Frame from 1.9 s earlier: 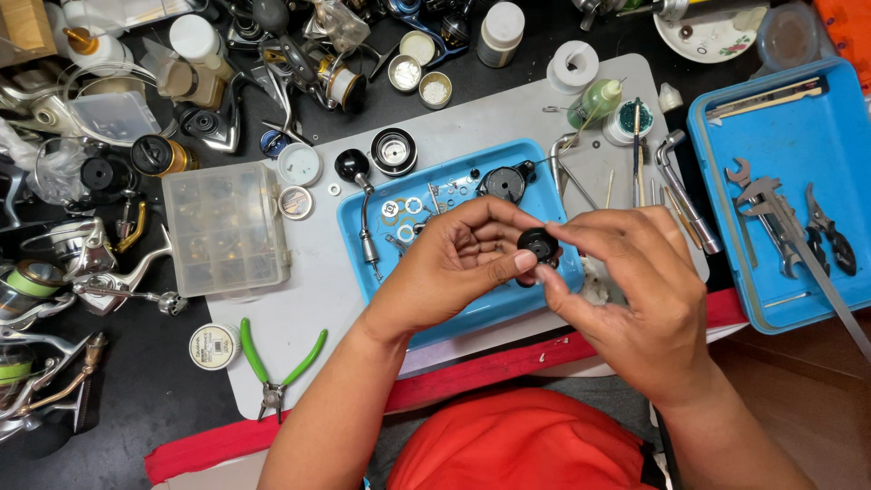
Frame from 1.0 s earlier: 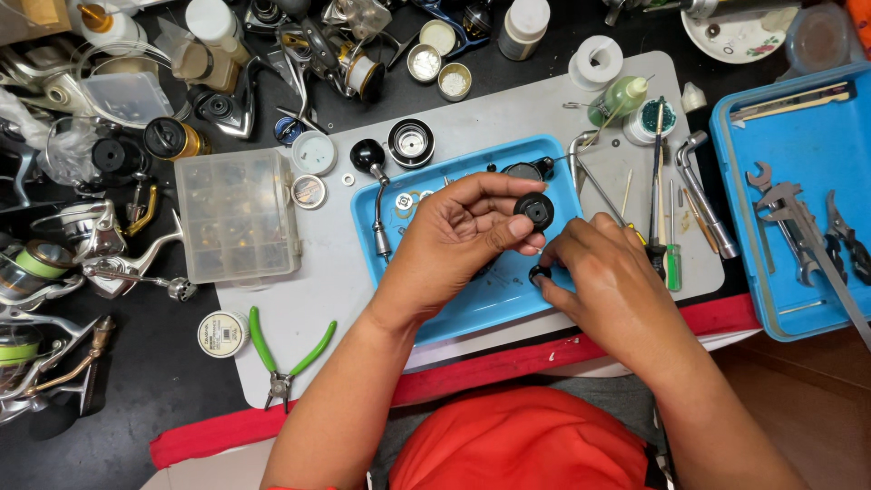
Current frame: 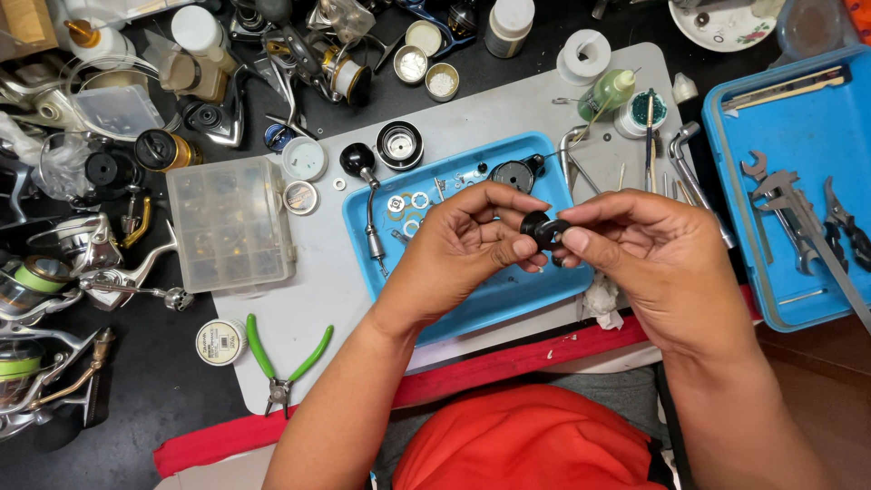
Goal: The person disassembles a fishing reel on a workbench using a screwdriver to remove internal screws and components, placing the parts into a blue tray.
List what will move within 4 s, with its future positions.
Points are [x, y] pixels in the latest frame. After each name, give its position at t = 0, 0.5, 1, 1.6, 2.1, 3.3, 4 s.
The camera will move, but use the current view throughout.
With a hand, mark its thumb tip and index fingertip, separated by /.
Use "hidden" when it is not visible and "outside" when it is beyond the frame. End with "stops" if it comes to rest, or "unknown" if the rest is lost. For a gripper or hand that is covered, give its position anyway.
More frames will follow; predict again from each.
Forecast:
small black disc seal: [553, 234] [540, 223] [540, 224] [536, 224] [535, 220] [522, 223] [532, 230]
left hand: [531, 246]/[537, 208] [533, 239]/[543, 201] [539, 235]/[547, 203] [535, 232]/[543, 203] [533, 233]/[541, 204] [522, 227]/[535, 208] [519, 233]/[553, 202]
right hand: [565, 243]/[566, 212] [553, 229]/[559, 210] [544, 236]/[557, 208] [540, 232]/[553, 212] [546, 230]/[552, 217] [528, 231]/[547, 225] [540, 236]/[553, 224]

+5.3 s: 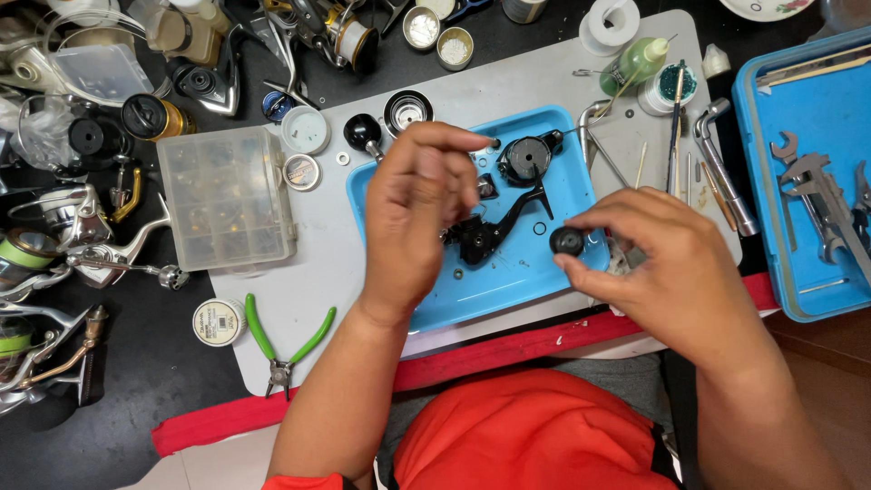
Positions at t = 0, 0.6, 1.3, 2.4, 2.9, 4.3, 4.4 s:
black round cap: [568, 241] [528, 268] stops
small metal bushing: [569, 241] [569, 241] [567, 244] [596, 246] [593, 225] [597, 245] [606, 251]
small black O-ring: [539, 227] hidden hidden [613, 234] [591, 221] [571, 225] [579, 241]
left hand: [436, 153]/[482, 147] [292, 170]/[339, 166] [274, 175]/[317, 164] [564, 242]/[572, 214] [561, 226]/[561, 207] [563, 227]/[555, 215] [571, 242]/[569, 229]
right hand: [560, 272]/[566, 227] [537, 235]/[548, 225] [583, 253]/[568, 238] [593, 255]/[618, 238] [595, 239]/[627, 202] [590, 260]/[614, 236] [592, 269]/[631, 238]

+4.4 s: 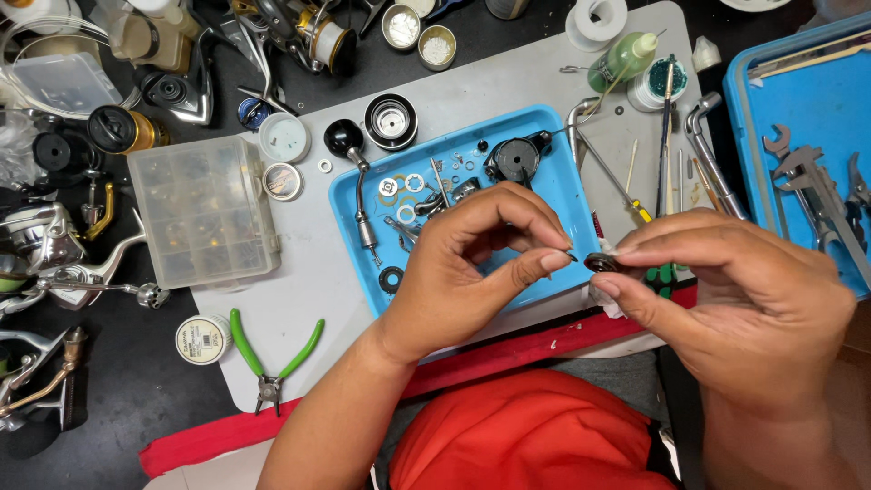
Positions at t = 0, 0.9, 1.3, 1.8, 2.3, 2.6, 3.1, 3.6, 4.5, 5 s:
small metal bushing: [600, 263] [579, 249] [571, 242] [571, 231] [567, 229] [569, 231] [558, 247] [554, 238] [550, 244] [548, 247]
small black O-ring: [572, 256] [576, 247] hidden hidden hidden hidden [548, 248] hidden hidden [490, 242]
black reel body with shaft: [467, 246] [467, 246] [467, 246] [467, 246] [467, 246] [467, 246] [467, 246] [467, 246] [477, 258] [524, 194]
left hand: [563, 257]/[561, 243] [563, 258]/[570, 233] [559, 261]/[553, 238] [550, 239]/[557, 221] [549, 233]/[556, 214] [550, 232]/[545, 222] [401, 163]/[441, 170] [339, 182]/[373, 198] [284, 182]/[332, 205] [434, 167]/[468, 141]
right hand: [585, 281]/[626, 250] [566, 276]/[606, 245] [569, 261]/[594, 233] [584, 240]/[594, 218] [585, 234]/[588, 211] [563, 259]/[577, 208] [556, 272]/[554, 244] [565, 263]/[551, 233] [548, 234]/[507, 222] [597, 176]/[596, 168]

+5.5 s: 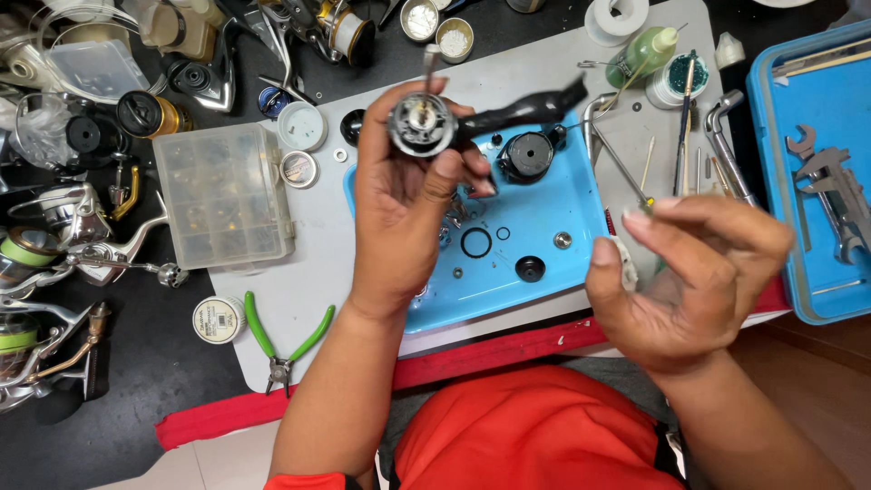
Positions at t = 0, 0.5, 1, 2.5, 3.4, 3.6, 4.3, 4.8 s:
black reel body with shaft: [429, 128] [393, 136] [345, 198] [316, 202] [296, 210] [296, 208] [293, 206] [284, 206]
left hand: [457, 151]/[432, 89] [378, 158]/[407, 102] [279, 203]/[376, 140] [273, 153]/[368, 178] [254, 162]/[346, 188] [256, 160]/[346, 187] [256, 155]/[341, 185] [250, 160]/[334, 186]
right hand: [611, 237]/[641, 224] [548, 319]/[547, 306] [554, 315]/[552, 302] [550, 308]/[548, 297] stops

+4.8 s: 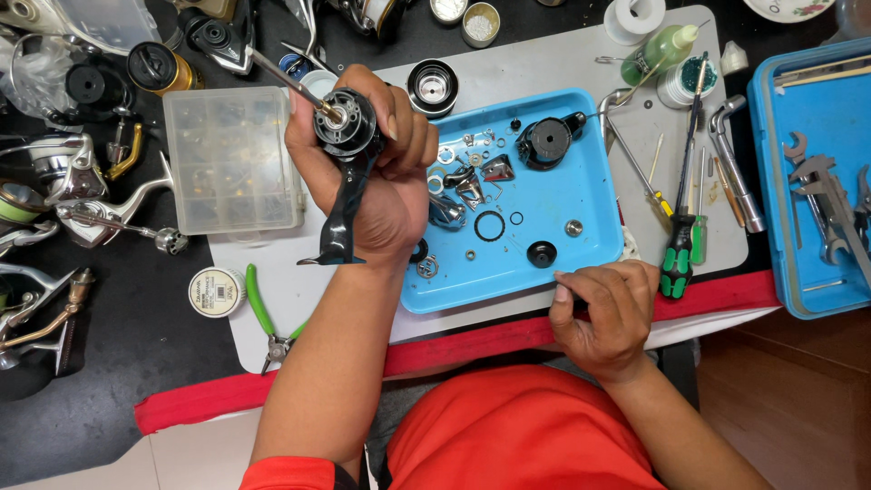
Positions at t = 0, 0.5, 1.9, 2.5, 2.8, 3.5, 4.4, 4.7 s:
small black O-ring: [516, 218] [516, 218] [552, 230] [639, 250] [642, 252] [624, 248] [641, 239] [636, 232]
black reel body with shaft: [350, 135] [343, 135] [332, 124] [336, 119] [336, 119] [338, 118] stops
left hand: [307, 93]/[383, 134] [296, 94]/[377, 134] [288, 82]/[364, 123] [294, 79]/[369, 119] [293, 78]/[370, 120] [294, 75]/[375, 120] stops
right hand: [563, 286]/[560, 278] [563, 285]/[561, 278] [549, 244]/[564, 217] [628, 269]/[656, 232] [632, 267]/[659, 230] [615, 268]/[639, 228] [643, 245]/[648, 228] [631, 240]/[658, 223]

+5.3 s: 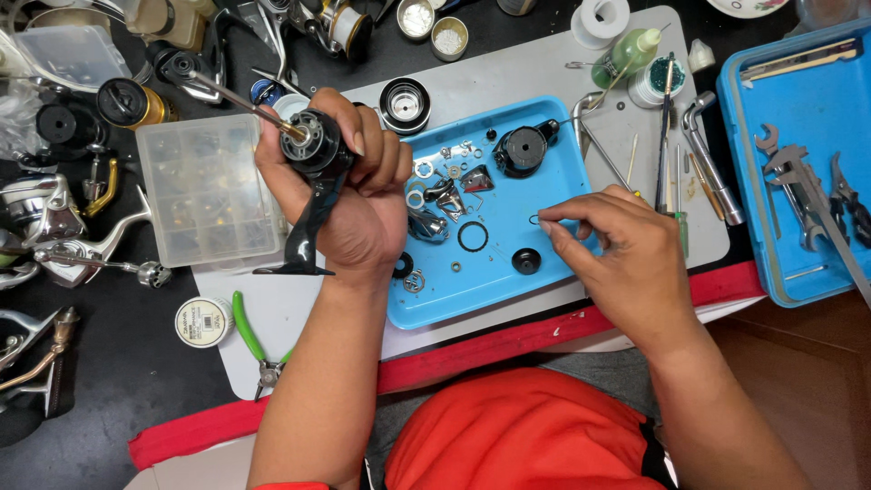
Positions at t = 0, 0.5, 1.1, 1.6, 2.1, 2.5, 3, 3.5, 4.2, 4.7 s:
small black O-ring: [535, 219] hidden hidden [521, 204] hidden hidden hidden hidden hidden hidden
black reel body with shaft: [318, 152] [331, 142] [348, 109] [419, 130] [448, 133] [466, 146] [478, 155] [484, 159] [492, 167] [494, 173]
chrome reel cover: [426, 226] [426, 226] [461, 230] [561, 209] [534, 172] [514, 159] [510, 167] [515, 173] [517, 195] [515, 205]
left hand: [271, 118]/[354, 153] [268, 110]/[363, 131] [278, 109]/[376, 54] [395, 122]/[428, 96] [392, 92]/[484, 89] [421, 103]/[500, 93] [428, 130]/[514, 90] [446, 154]/[501, 69] [447, 159]/[518, 79] [449, 166]/[522, 127]
right hand: [546, 226]/[543, 214] [455, 249]/[455, 217] [464, 254]/[457, 217] [593, 214]/[540, 198] [549, 195]/[546, 148] [507, 193]/[537, 141] [502, 198]/[529, 153] [513, 200]/[533, 158] [515, 221]/[546, 189] [505, 233]/[542, 212]

